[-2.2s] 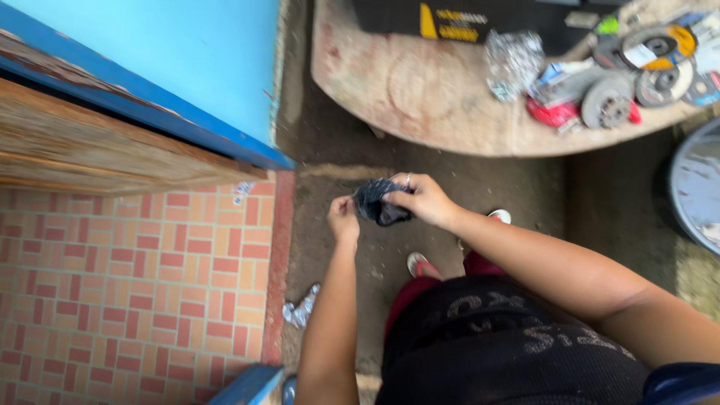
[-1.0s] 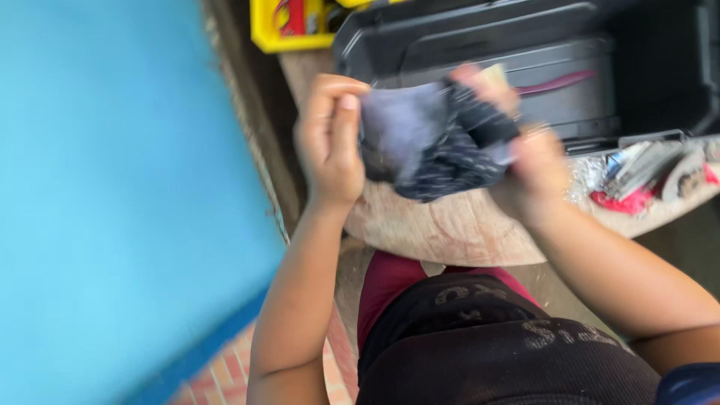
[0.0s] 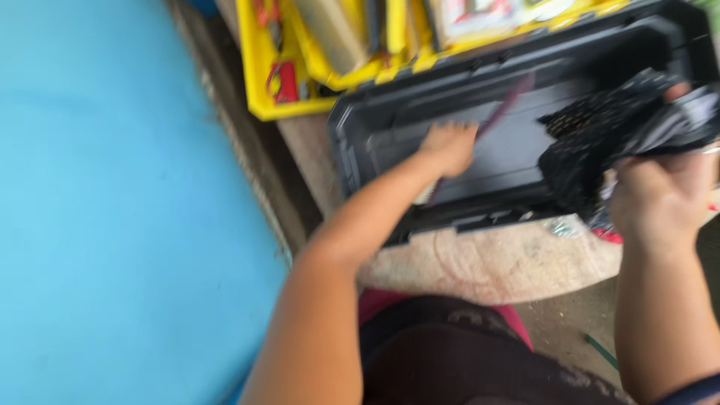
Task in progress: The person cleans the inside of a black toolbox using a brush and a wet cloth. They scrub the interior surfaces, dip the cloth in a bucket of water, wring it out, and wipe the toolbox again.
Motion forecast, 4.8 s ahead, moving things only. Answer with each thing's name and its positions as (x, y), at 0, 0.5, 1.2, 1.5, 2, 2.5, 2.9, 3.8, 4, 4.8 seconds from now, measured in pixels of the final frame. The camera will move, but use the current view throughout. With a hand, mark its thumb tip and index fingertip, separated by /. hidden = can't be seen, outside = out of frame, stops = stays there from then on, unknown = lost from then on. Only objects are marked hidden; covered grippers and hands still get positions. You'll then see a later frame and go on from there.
dark dotted cloth: (619, 135) (548, 155) (547, 163) (485, 159) (489, 152) (385, 158) (471, 114) (381, 178) (373, 142) (409, 142)
purple-handled brush: (464, 146) (303, 146) (336, 159) stops
black toolbox with yellow lid: (518, 129) (518, 129) (518, 129) (518, 129) (514, 147) (505, 137) (504, 139) (487, 137) (496, 137) (507, 143)
left hand: (466, 155)/(468, 132) (292, 131)/(285, 123) (333, 120)/(329, 110) (328, 123)/(329, 116) (359, 117)/(347, 96) (353, 122)/(339, 100) (352, 121)/(341, 100) (317, 116)/(337, 99) (328, 115)/(338, 100) (365, 119)/(343, 97)
right hand: (629, 169)/(667, 99) (563, 170)/(583, 117) (545, 175)/(565, 139) (518, 157)/(518, 142) (502, 138)/(541, 119) (390, 159)/(389, 138) (481, 111)/(480, 99) (380, 191)/(377, 173) (380, 160)/(372, 145) (390, 158)/(390, 153)

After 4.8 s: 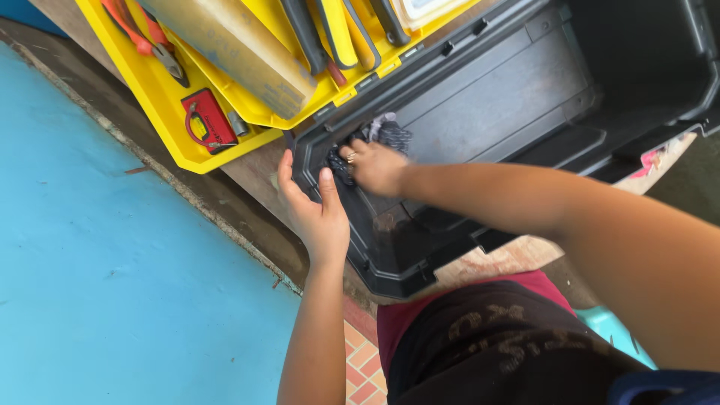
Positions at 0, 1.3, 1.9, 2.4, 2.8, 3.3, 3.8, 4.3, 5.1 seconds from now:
dark dotted cloth: (374, 142) (402, 162) (391, 168) (371, 209) (355, 196) (480, 109) (383, 144) (447, 113) (401, 136)
black toolbox with yellow lid: (501, 124) (452, 116) (456, 115) (463, 114) (468, 113) (464, 117) (482, 112) (469, 111) (481, 107)
left hand: (327, 167)/(286, 149) (322, 164)/(285, 147) (310, 162)/(283, 144) (298, 163)/(285, 140) (289, 169)/(283, 140) (305, 160)/(285, 141) (314, 157)/(285, 140) (315, 158)/(281, 142) (321, 157)/(283, 141)
right hand: (362, 170)/(358, 161) (381, 149)/(359, 145) (383, 193)/(358, 180) (385, 219)/(365, 192) (372, 213)/(350, 186) (495, 110)/(486, 84) (373, 179)/(360, 175) (463, 124)/(454, 114) (393, 168)/(386, 165)

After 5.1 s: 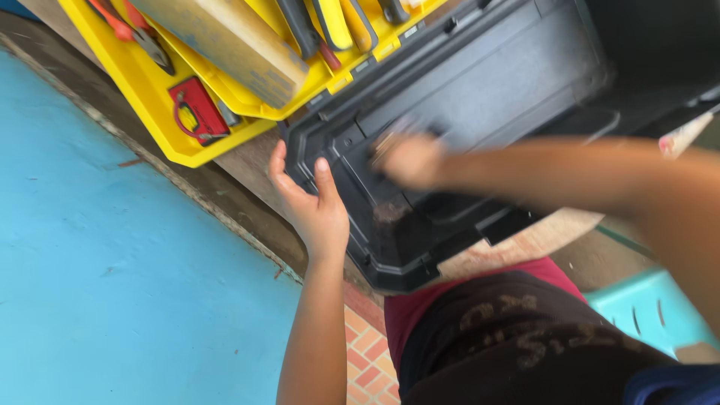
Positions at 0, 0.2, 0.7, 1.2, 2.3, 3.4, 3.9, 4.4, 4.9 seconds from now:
dark dotted cloth: (405, 135) (386, 151) (438, 110) (529, 48) (518, 68) (556, 82) (555, 97) (546, 100) (425, 223)
black toolbox with yellow lid: (489, 113) (492, 121) (507, 116) (512, 126) (502, 118) (516, 116) (517, 124) (515, 118) (523, 132)
right hand: (396, 168)/(390, 164) (402, 176)/(392, 176) (437, 149)/(427, 137) (550, 63)/(525, 48) (525, 50)/(532, 30) (592, 112)/(581, 64) (590, 109)/(583, 91) (593, 109)/(577, 93) (466, 229)/(442, 212)

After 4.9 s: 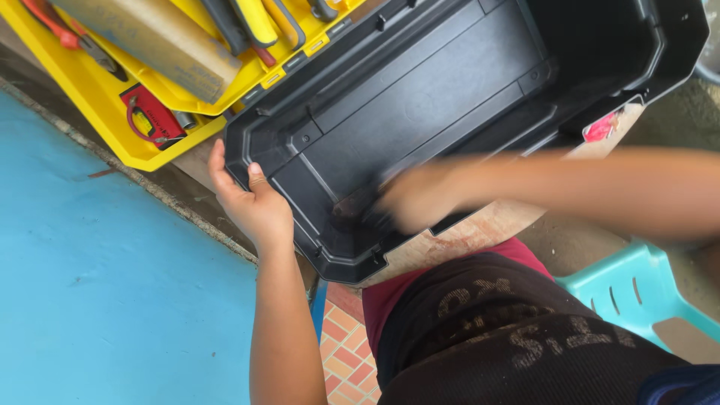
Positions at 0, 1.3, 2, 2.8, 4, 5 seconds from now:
dark dotted cloth: (374, 211) (454, 107) (320, 163) (337, 215) (366, 135) (376, 148)
black toolbox with yellow lid: (450, 113) (408, 113) (391, 112) (404, 113) (387, 103) (387, 119)
left hand: (255, 169)/(217, 143) (251, 158)/(212, 135) (251, 155)/(210, 134) (247, 156)/(207, 143) (264, 173)/(228, 157) (264, 176)/(226, 161)
right hand: (411, 213)/(391, 199) (474, 115)/(453, 105) (355, 177)/(331, 162) (355, 227)/(337, 215) (366, 181)/(346, 189) (382, 187)/(365, 188)

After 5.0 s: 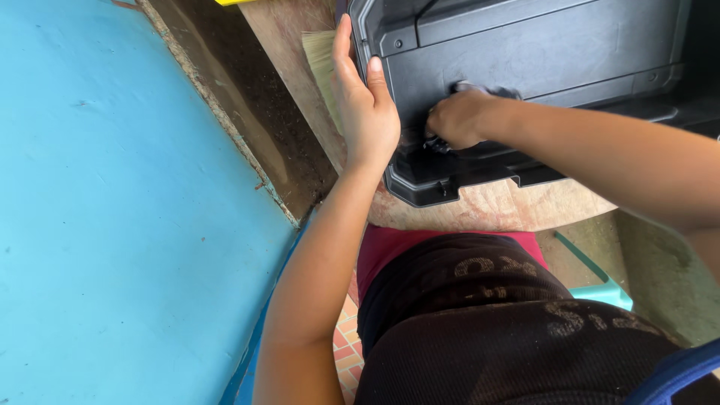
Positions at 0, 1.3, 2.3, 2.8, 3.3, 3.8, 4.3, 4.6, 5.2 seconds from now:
dark dotted cloth: (461, 101) (437, 115) (444, 141) (485, 85) (503, 75) (469, 72) (439, 142) (438, 141) (447, 138)
black toolbox with yellow lid: (546, 62) (536, 49) (550, 57) (562, 65) (570, 64) (546, 53) (539, 52) (543, 50) (549, 61)
right hand: (446, 142)/(425, 137) (429, 147)/(416, 142) (427, 144)/(417, 138) (498, 86)/(474, 81) (528, 80)/(526, 47) (476, 114)/(469, 68) (421, 148)/(413, 138) (433, 141)/(416, 139) (438, 133)/(426, 118)

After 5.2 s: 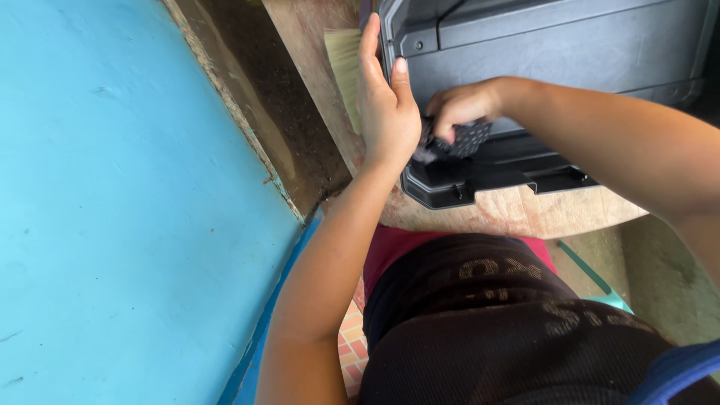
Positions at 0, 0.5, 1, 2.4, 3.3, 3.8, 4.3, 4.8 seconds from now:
dark dotted cloth: (456, 139) (424, 147) (447, 143) (442, 118) (514, 85) (525, 78) (507, 73) (522, 69)
black toolbox with yellow lid: (565, 65) (567, 71) (565, 61) (563, 63) (573, 62) (586, 64) (566, 66) (565, 62)
right hand: (447, 134)/(435, 119) (432, 155)/(438, 138) (434, 154)/(427, 133) (446, 139)/(438, 109) (530, 92)/(511, 75) (554, 73)/(555, 50) (518, 104)/(515, 44) (513, 89)/(519, 62)

